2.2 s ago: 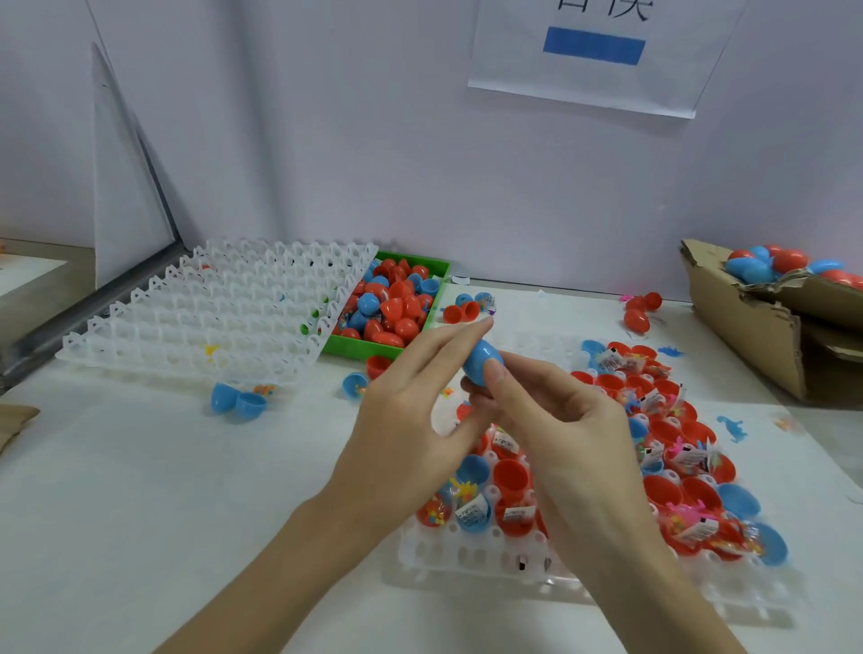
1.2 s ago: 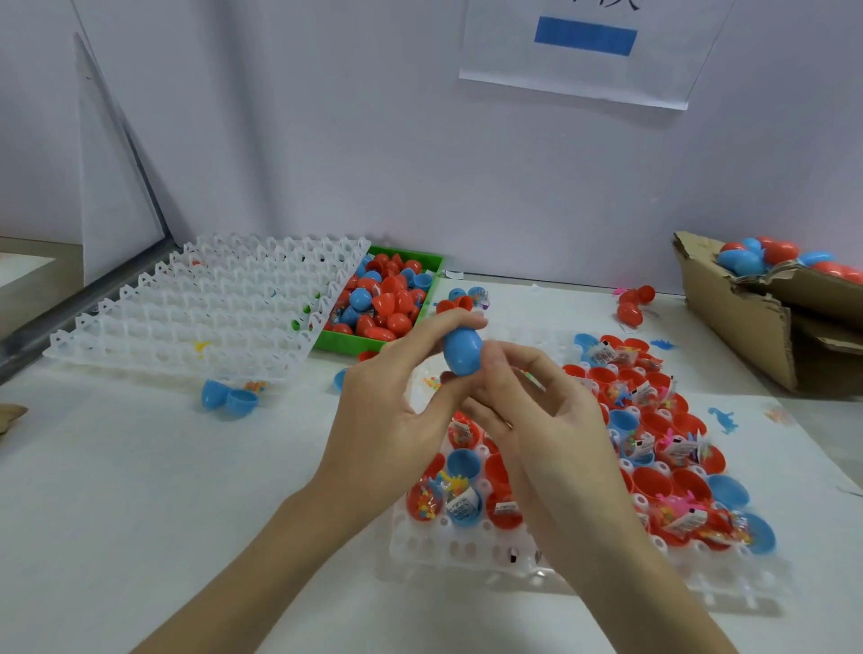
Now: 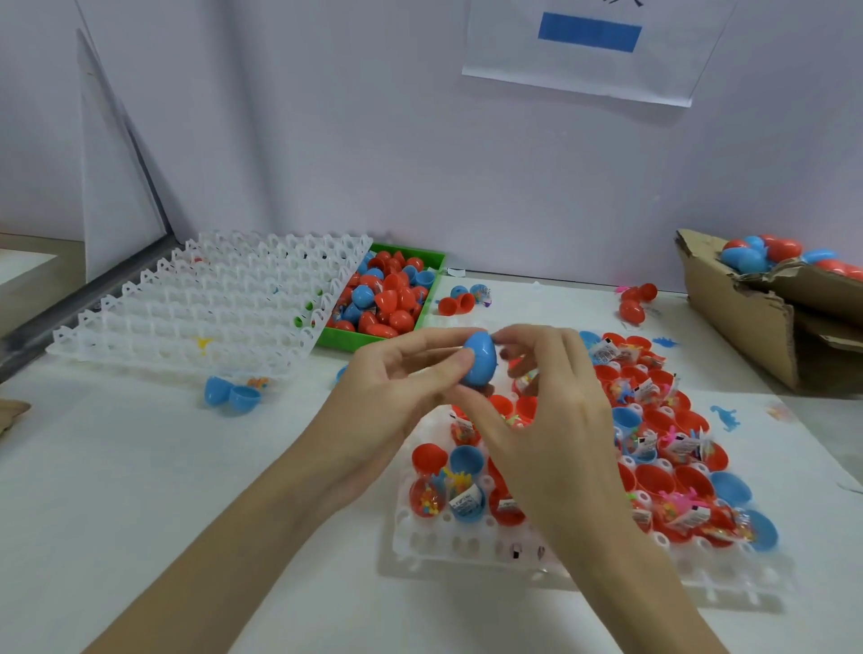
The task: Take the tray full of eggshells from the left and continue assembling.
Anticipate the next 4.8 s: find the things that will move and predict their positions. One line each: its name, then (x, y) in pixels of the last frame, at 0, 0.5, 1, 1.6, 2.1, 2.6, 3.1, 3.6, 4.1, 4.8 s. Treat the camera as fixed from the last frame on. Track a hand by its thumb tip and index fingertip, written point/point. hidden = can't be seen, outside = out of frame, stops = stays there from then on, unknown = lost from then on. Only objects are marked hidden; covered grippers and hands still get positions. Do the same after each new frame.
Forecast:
blue plastic egg: (479, 359) (480, 358) (476, 354) (484, 354) (493, 346) (480, 349) (485, 347) (480, 346) (484, 357) (689, 225)
left hand: (468, 357)/(480, 335) (457, 360)/(475, 347) (459, 337)/(490, 341) (463, 342)/(482, 348) (450, 320)/(488, 323) (458, 338)/(473, 331) (465, 346)/(477, 331) (483, 347)/(453, 323) (469, 352)/(474, 346) (413, 306)/(456, 353)
right hand: (453, 384)/(488, 335) (470, 380)/(492, 301) (455, 391)/(484, 314) (466, 377)/(472, 304) (480, 372)/(482, 305) (468, 377)/(474, 311) (480, 370)/(488, 301) (477, 380)/(489, 322) (463, 388)/(489, 333) (667, 239)/(705, 197)

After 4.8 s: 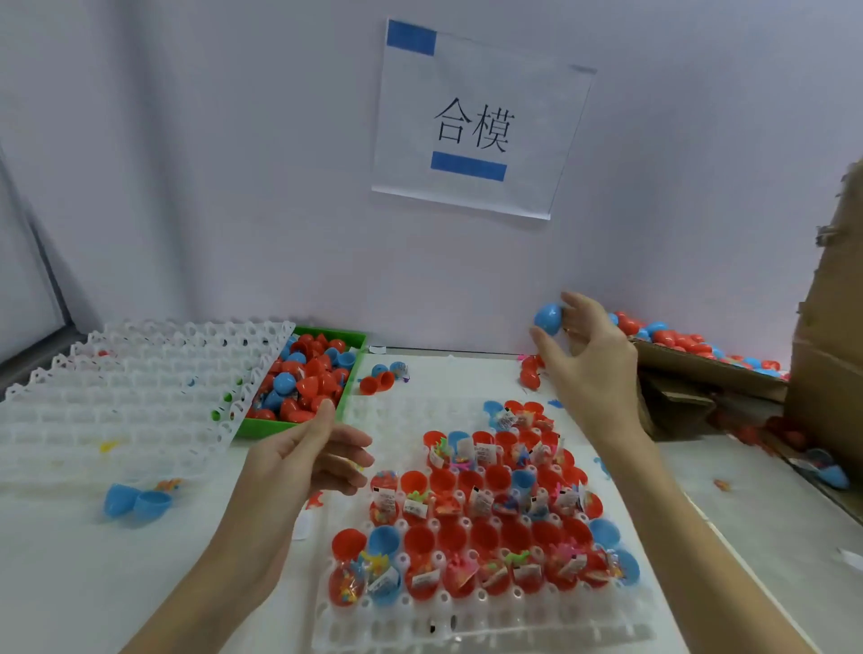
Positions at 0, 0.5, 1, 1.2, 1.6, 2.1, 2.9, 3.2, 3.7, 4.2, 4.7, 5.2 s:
red plastic egg: (384, 499) (384, 499) (384, 499) (384, 499) (384, 499) (384, 499) (388, 469) (397, 455) (381, 434) (371, 444) (366, 444) (373, 430)
left hand: (328, 402)/(369, 440) (331, 406)/(368, 453) (338, 445)/(346, 444) (341, 446)/(347, 448) (376, 471)/(381, 459) (379, 487)/(384, 487) (378, 477)/(383, 471) (386, 463)/(387, 456) (361, 443)/(371, 432) (361, 433)/(374, 431) (361, 432)/(361, 428) (371, 441)/(373, 407)
right hand: (533, 331)/(556, 298) (639, 315)/(653, 345) (380, 466)/(373, 465) (377, 471)/(377, 461) (397, 438)/(391, 439) (403, 452)/(391, 442) (403, 435)/(404, 435) (413, 423)/(414, 424) (404, 419)/(401, 407) (391, 437)/(380, 413) (377, 444)/(371, 417) (395, 428)/(386, 404)

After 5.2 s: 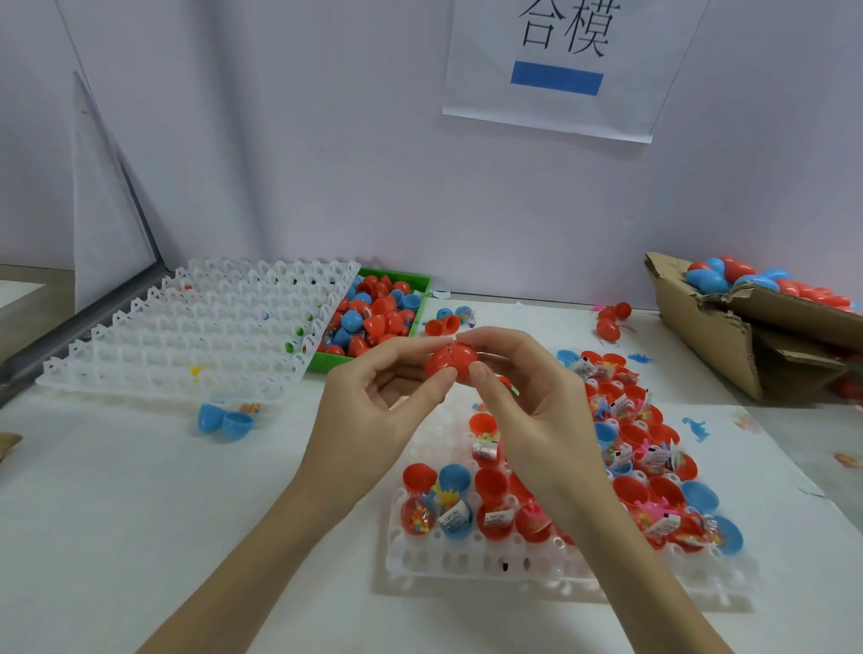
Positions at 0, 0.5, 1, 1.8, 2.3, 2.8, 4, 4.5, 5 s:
red plastic egg: (450, 364) (450, 366) (448, 363) (447, 357) (447, 357) (441, 360) (436, 376) (446, 369) (457, 367)
left hand: (446, 377)/(448, 342) (424, 362)/(437, 352) (441, 370)/(452, 336) (441, 358)/(445, 321) (448, 368)/(447, 332) (444, 373)/(452, 332) (437, 397)/(442, 342) (452, 389)/(454, 335) (452, 394)/(470, 332)
right hand: (472, 366)/(463, 339) (466, 365)/(460, 340) (463, 371)/(463, 342) (469, 372)/(469, 343) (457, 374)/(467, 347) (454, 370)/(451, 354) (441, 385)/(446, 371) (461, 364)/(440, 343) (453, 375)/(456, 343)

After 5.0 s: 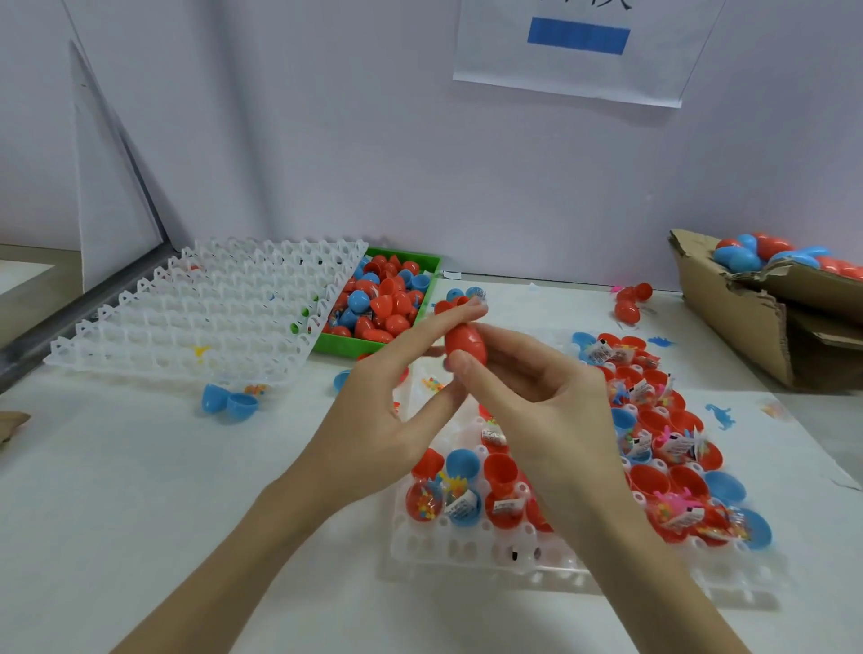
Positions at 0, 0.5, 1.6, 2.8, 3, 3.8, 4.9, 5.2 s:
red plastic egg: (465, 348) (463, 351) (467, 358) (475, 338) (636, 249) hidden hidden hidden
red plastic egg: (522, 376) (522, 376) (522, 376) (522, 376) (522, 376) (522, 376) (481, 374) (475, 374)
small green toy: hidden hidden hidden hidden (527, 376) (527, 376) (475, 373) (470, 375)
left hand: (460, 376)/(480, 310) (440, 340)/(467, 346) (446, 330)/(489, 365) (435, 325)/(469, 339) (393, 307)/(441, 345) (405, 332)/(430, 366) (459, 379)/(458, 370) (458, 364)/(468, 366)
right hand: (460, 356)/(464, 322) (449, 372)/(461, 303) (446, 378)/(457, 321) (471, 356)/(477, 290) (641, 252)/(623, 243) (538, 342)/(521, 333) (505, 350)/(505, 353) (480, 357)/(482, 335)

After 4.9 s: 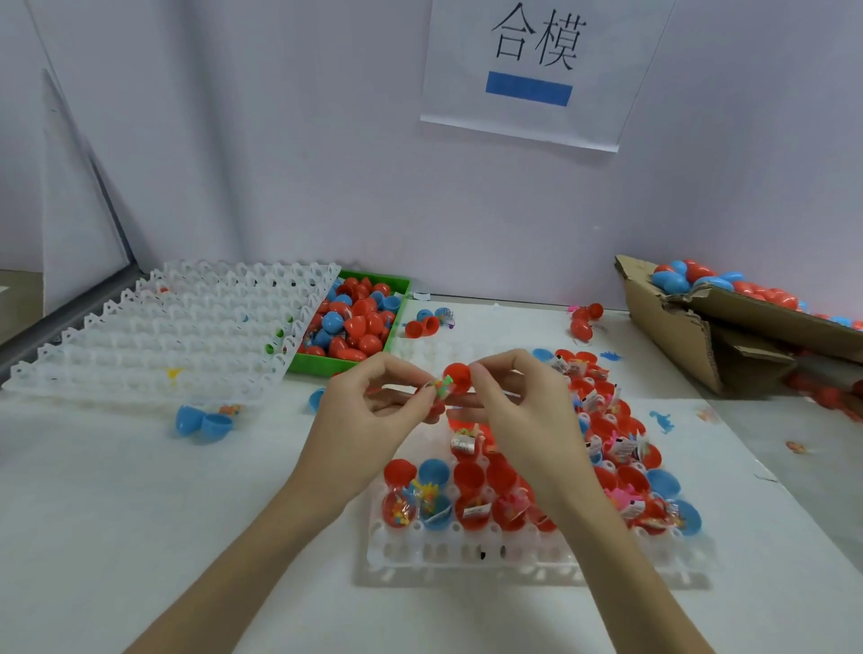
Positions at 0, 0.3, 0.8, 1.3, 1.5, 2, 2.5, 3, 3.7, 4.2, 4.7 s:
red plastic egg: (449, 387) (443, 386) (430, 386) (442, 369) (443, 364) stops
small green toy: (444, 387) (439, 388) (437, 381) (434, 373) (440, 370) (431, 369) (443, 362) (426, 370) hidden hidden (448, 366)
left hand: (430, 392)/(428, 384) (428, 379)/(437, 380) (419, 384)/(424, 380) (412, 374)/(420, 349) (416, 370)/(425, 356) (420, 363)/(413, 343) (409, 356)/(419, 339) (409, 357)/(399, 324) (432, 376)/(435, 350) (429, 380)/(437, 360) (432, 372)/(437, 349)
right hand: (470, 365)/(470, 368) (447, 371)/(449, 352) (424, 382)/(432, 360) (447, 367)/(442, 346) (463, 357)/(450, 344) (442, 367)/(441, 347) (463, 353)/(454, 334) (452, 360)/(445, 341) (449, 365)/(450, 345) (451, 363)/(447, 345) (470, 356)/(452, 337)

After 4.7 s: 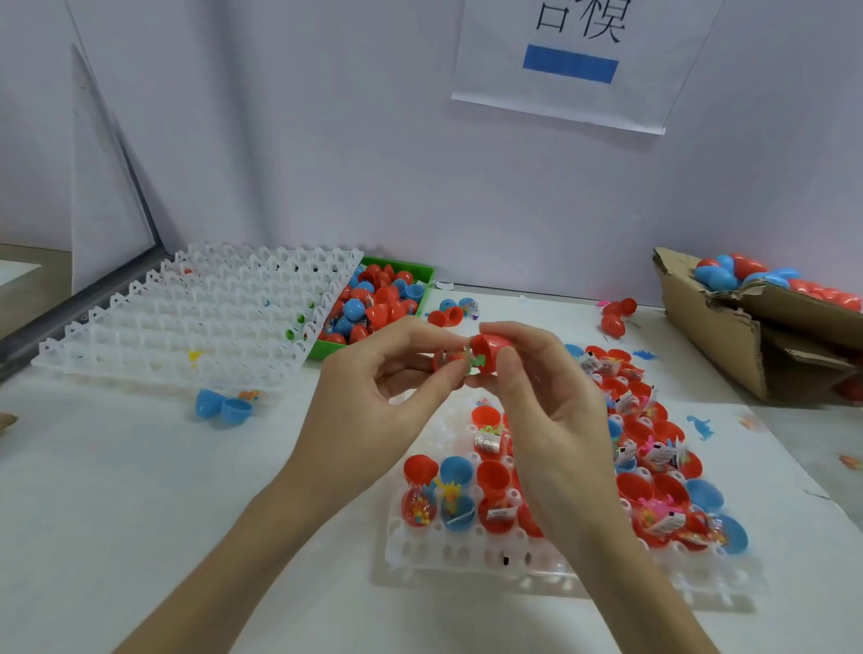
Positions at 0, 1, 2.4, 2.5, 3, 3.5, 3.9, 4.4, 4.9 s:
red plastic egg: (477, 355) (481, 361) (473, 395) (475, 395) (492, 396) (480, 389) (469, 384) (455, 363) (469, 366)
small green toy: (477, 360) (463, 357) (473, 372) (474, 374) (512, 344) (468, 374) (457, 368) (434, 346) (453, 366)
left hand: (460, 366)/(466, 341) (453, 362)/(457, 345) (456, 382)/(468, 379) (459, 387)/(469, 381) (460, 404)/(472, 379) (455, 390)/(467, 369) (447, 380)/(462, 364) (426, 354)/(444, 335) (441, 372)/(470, 340)
right hand: (502, 351)/(483, 329) (509, 351)/(493, 329) (485, 370)/(483, 362) (482, 371)/(481, 365) (532, 338)/(526, 337) (479, 376)/(477, 364) (485, 368)/(475, 328) (498, 358)/(498, 319) (474, 373)/(472, 344)

